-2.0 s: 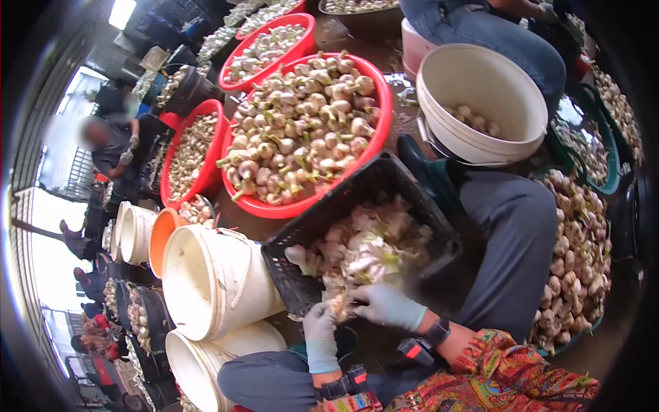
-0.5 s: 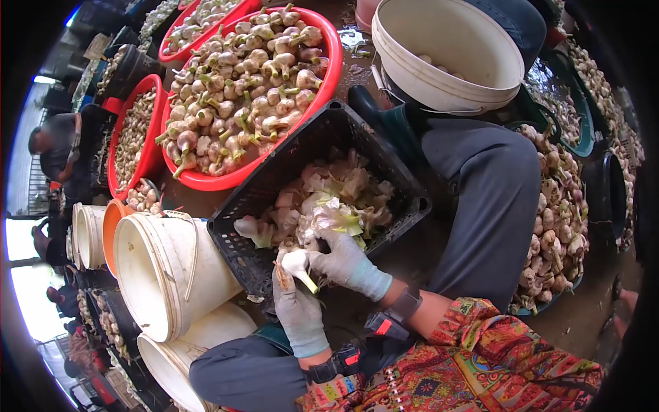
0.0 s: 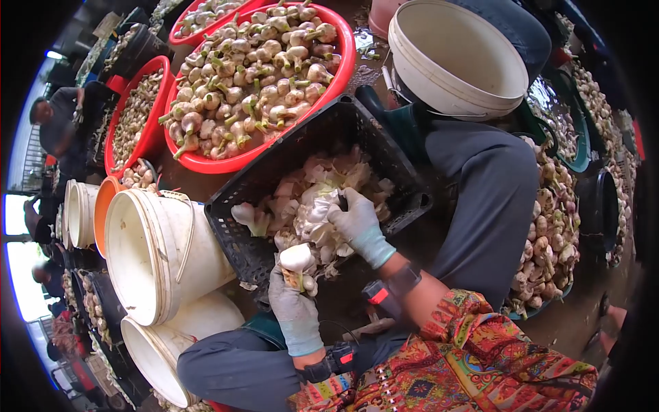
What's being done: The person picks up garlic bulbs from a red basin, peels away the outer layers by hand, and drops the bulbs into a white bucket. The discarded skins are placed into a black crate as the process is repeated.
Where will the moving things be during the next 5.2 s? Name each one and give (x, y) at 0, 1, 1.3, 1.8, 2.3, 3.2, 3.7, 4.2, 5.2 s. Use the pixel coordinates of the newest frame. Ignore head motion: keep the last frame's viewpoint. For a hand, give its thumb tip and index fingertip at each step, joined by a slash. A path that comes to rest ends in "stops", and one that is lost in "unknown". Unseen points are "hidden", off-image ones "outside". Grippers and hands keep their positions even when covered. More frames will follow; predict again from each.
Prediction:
white garlic bulb: (297, 259) (109, 257) hidden hidden hidden hidden hidden hidden hidden
large white garlic bulb: hidden hidden hidden (235, 123) (285, 248) (289, 282) (291, 270) (275, 273) (301, 253)
small dark knife: (343, 202) (335, 223) (333, 218) (329, 207) hidden hidden hidden (315, 261) (355, 194)
left hand: (288, 266)/(290, 255) (127, 274)/(132, 246) (235, 132)/(229, 123) (242, 127)/(231, 117) (289, 251)/(274, 242) (288, 281)/(278, 267) (288, 272)/(282, 260) (258, 289)/(268, 265) (297, 279)/(289, 260)
right hand: (330, 207)/(334, 201) (323, 224)/(328, 218) (328, 221)/(327, 208) (323, 210)/(322, 206) (311, 264)/(299, 233) (305, 280)/(305, 275) (304, 254)/(309, 247) (293, 281)/(302, 268) (344, 198)/(348, 196)

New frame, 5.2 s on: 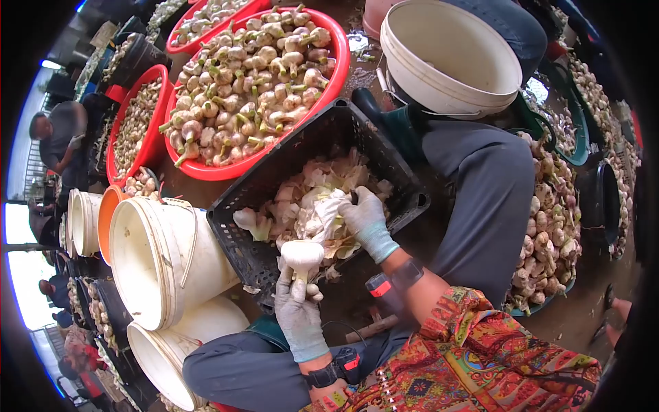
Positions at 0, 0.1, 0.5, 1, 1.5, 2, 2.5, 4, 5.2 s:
large white garlic bulb: (302, 255) (301, 258) (300, 261) (289, 273) (125, 358) hidden hidden hidden hidden
pink-striped garlic bulb: (192, 131) (192, 131) (192, 131) (192, 131) (192, 131) (192, 129) (216, 118) (305, 267) (293, 269)
small dark knife: (353, 197) (369, 192) (330, 215) (338, 211) (341, 211) hidden hidden hidden (318, 255)
left hand: (298, 281)/(290, 263) (296, 285)/(290, 265) (296, 286)/(300, 269) (286, 299)/(294, 283) (139, 372)/(128, 348) (201, 131)/(188, 133) (211, 103)/(215, 106) (295, 274)/(299, 262) (307, 273)/(282, 260)
right hand: (343, 201)/(347, 198) (352, 194)/(352, 197) (313, 221)/(318, 220) (318, 213)/(319, 217) (330, 216)/(330, 208) (323, 218)/(324, 213) (313, 211)/(313, 207) (324, 245)/(330, 239) (311, 264)/(313, 252)

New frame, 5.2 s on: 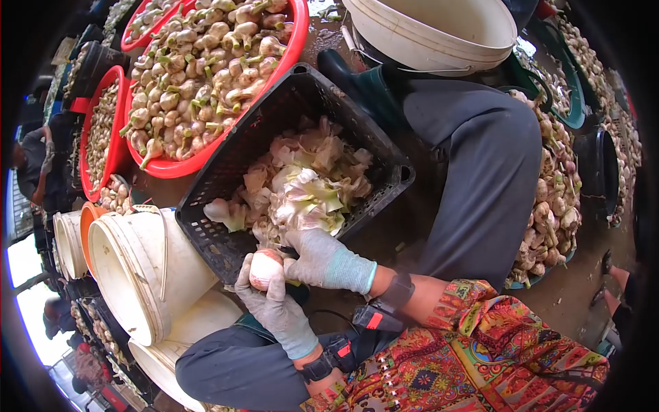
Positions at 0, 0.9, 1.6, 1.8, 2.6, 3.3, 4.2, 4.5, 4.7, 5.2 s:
pink-striped garlic bulb: (266, 269) (266, 265) (266, 285) (264, 284) (264, 288) (243, 294) (265, 278) (263, 278) (239, 294) (257, 283)
small dark knife: (289, 251) (289, 234) (306, 231) (289, 271) (307, 200) hidden (287, 250) (286, 252) stops
left hand: (278, 275)/(250, 263) (259, 286)/(249, 264) (235, 286)/(265, 266) (232, 286)/(255, 265) (230, 285)/(262, 259) (234, 300)/(242, 275) (266, 283)/(265, 262) (250, 289)/(256, 264) (230, 315)/(232, 280) (271, 294)/(240, 277)
right hand: (283, 264)/(285, 247) (286, 244)/(291, 230) (289, 251)/(290, 232) (281, 284)/(283, 266) (299, 205)/(307, 200) (278, 293)/(264, 262) (273, 268)/(276, 252) (279, 245)/(290, 237) (317, 206)/(317, 191) (275, 273)/(274, 241)

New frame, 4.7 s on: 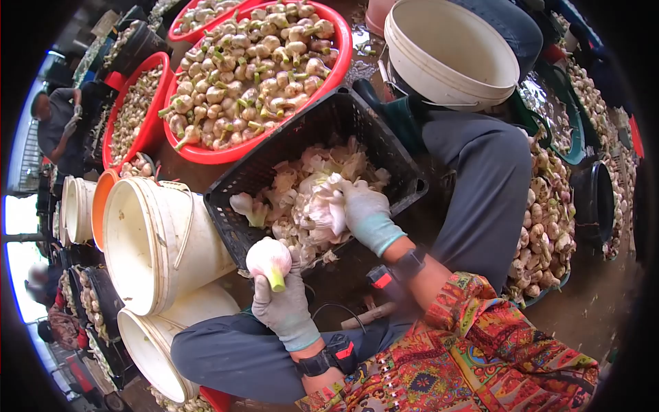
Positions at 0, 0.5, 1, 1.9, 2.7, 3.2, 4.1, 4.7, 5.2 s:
pink-striped garlic bulb: (269, 260) (286, 254) (292, 254) (301, 262) (285, 256) (235, 291) hidden hidden hidden
tan garlic bulb: hidden hidden hidden hidden hidden hidden (224, 124) (311, 222) (276, 270)
small dark knife: (314, 235) (314, 238) (311, 240) (355, 184) (305, 244) hidden hidden hidden hidden
left hand: (254, 280)/(261, 251) (299, 265)/(270, 248) (303, 270)/(274, 246) (314, 280)/(295, 239) (260, 262)/(280, 249) (216, 298)/(236, 272) (236, 127)/(231, 134) (293, 237)/(311, 227) (263, 252)/(270, 248)
right hand: (343, 204)/(345, 192) (304, 248)/(304, 225) (311, 255)/(315, 244) (348, 170)/(340, 171) (299, 250)/(302, 243) (324, 209)/(321, 208) (319, 183)/(324, 194) (327, 205)/(312, 204) (283, 303)/(280, 289)

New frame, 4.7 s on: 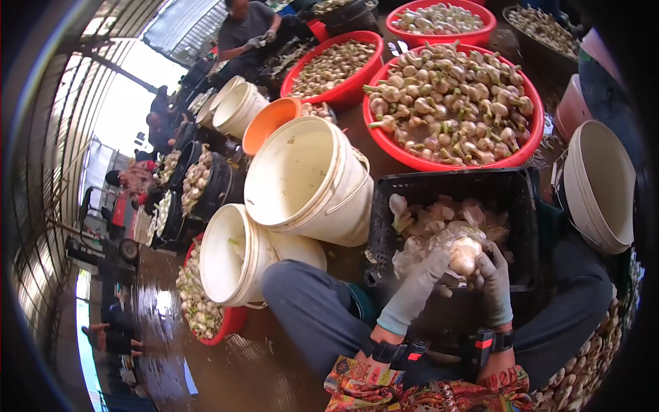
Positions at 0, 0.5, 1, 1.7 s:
tan garlic bulb: (464, 255) (408, 271) (407, 266) (432, 262)
left hand: (449, 257)/(459, 259) (402, 252)/(408, 252) (398, 255)/(399, 251) (408, 256)/(418, 259)
right hand: (484, 251)/(471, 244) (406, 296)/(405, 285) (431, 279)/(433, 260) (454, 271)/(454, 250)

